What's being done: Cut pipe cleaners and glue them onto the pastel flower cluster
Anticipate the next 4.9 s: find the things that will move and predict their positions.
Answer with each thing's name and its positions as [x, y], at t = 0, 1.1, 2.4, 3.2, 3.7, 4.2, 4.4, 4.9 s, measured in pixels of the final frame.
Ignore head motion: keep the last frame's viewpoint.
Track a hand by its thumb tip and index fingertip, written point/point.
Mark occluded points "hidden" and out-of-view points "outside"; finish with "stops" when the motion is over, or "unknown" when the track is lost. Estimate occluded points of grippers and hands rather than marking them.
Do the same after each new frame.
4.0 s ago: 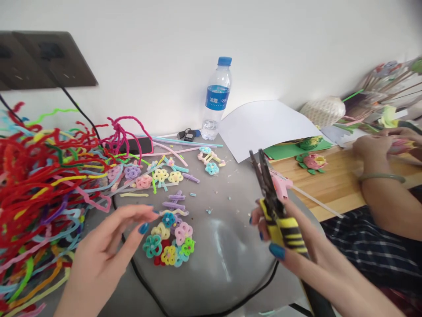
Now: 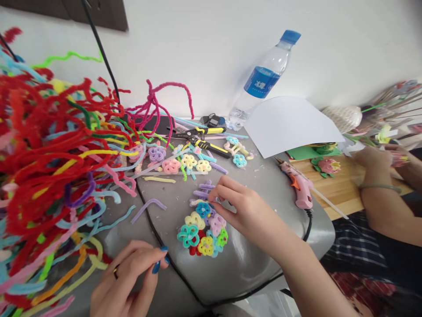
tiny light blue pipe cleaner snippet: hidden hidden hidden [238, 202] [238, 202] [256, 194] [259, 188] [248, 193]
right hand: [213, 200]/[211, 206] [216, 199]/[214, 205] [231, 194]/[228, 199] [287, 191]/[280, 196] [253, 204]/[251, 206] [260, 195]/[261, 198] [263, 190]/[262, 186] [251, 196]/[250, 199]

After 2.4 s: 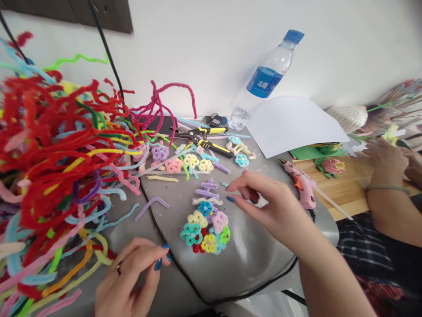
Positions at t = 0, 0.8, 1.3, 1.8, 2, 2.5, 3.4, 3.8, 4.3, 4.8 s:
tiny light blue pipe cleaner snippet: hidden [240, 202] [240, 201] [258, 194] [261, 188] [250, 193] hidden hidden hidden hidden
right hand: [233, 192]/[230, 197] [290, 190]/[282, 195] [255, 203]/[253, 205] [263, 195]/[264, 197] [265, 189]/[264, 185] [253, 196]/[253, 198] [213, 192]/[209, 200] [205, 192]/[201, 199] [207, 188]/[204, 193] [206, 193]/[205, 199]

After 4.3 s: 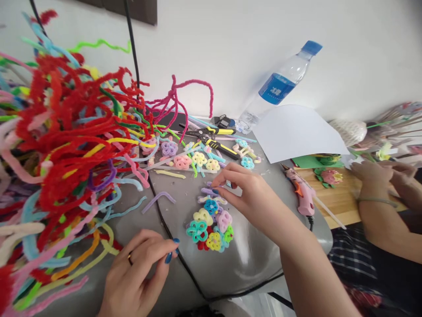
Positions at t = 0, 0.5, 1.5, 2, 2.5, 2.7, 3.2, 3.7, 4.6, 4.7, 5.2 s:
pink hot glue gun: [301, 188] [301, 188] [301, 188] [301, 188] [301, 188] [301, 188] [301, 188] [300, 188] [286, 204] [268, 201] [257, 197]
left hand: [159, 248]/[177, 249] [179, 247]/[197, 238] [179, 247]/[196, 236] [179, 248]/[196, 235] [179, 245]/[196, 234] [180, 246]/[196, 235] [176, 244]/[194, 233] [174, 241]/[193, 230] [178, 244]/[197, 232] stops
right hand: [216, 186]/[212, 191] [214, 191]/[212, 197] [214, 194]/[212, 200] [213, 192]/[211, 198] [213, 193]/[209, 198] [214, 193]/[211, 199] [269, 184]/[262, 188] [303, 201]/[312, 218] [313, 226]/[279, 240] [284, 218]/[259, 234] [268, 211]/[253, 232]

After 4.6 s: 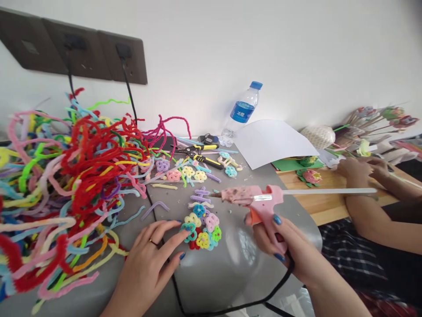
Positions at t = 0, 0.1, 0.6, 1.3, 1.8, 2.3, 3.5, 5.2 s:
pink hot glue gun: [258, 201] [243, 201] [229, 197] [228, 196] [243, 195] [250, 196] hidden [281, 193]
right hand: [268, 212]/[252, 230] [248, 209]/[238, 228] [236, 205]/[233, 227] [237, 205]/[237, 228] [251, 204]/[248, 226] [255, 206]/[258, 234] unknown

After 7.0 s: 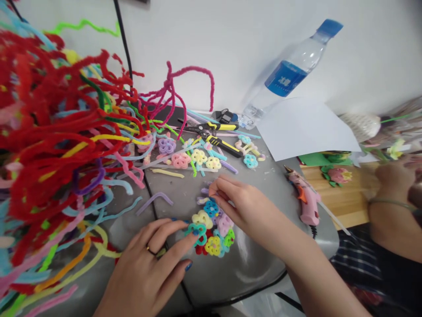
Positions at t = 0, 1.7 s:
left hand: [177, 249]/[195, 233] [170, 252]/[188, 241]

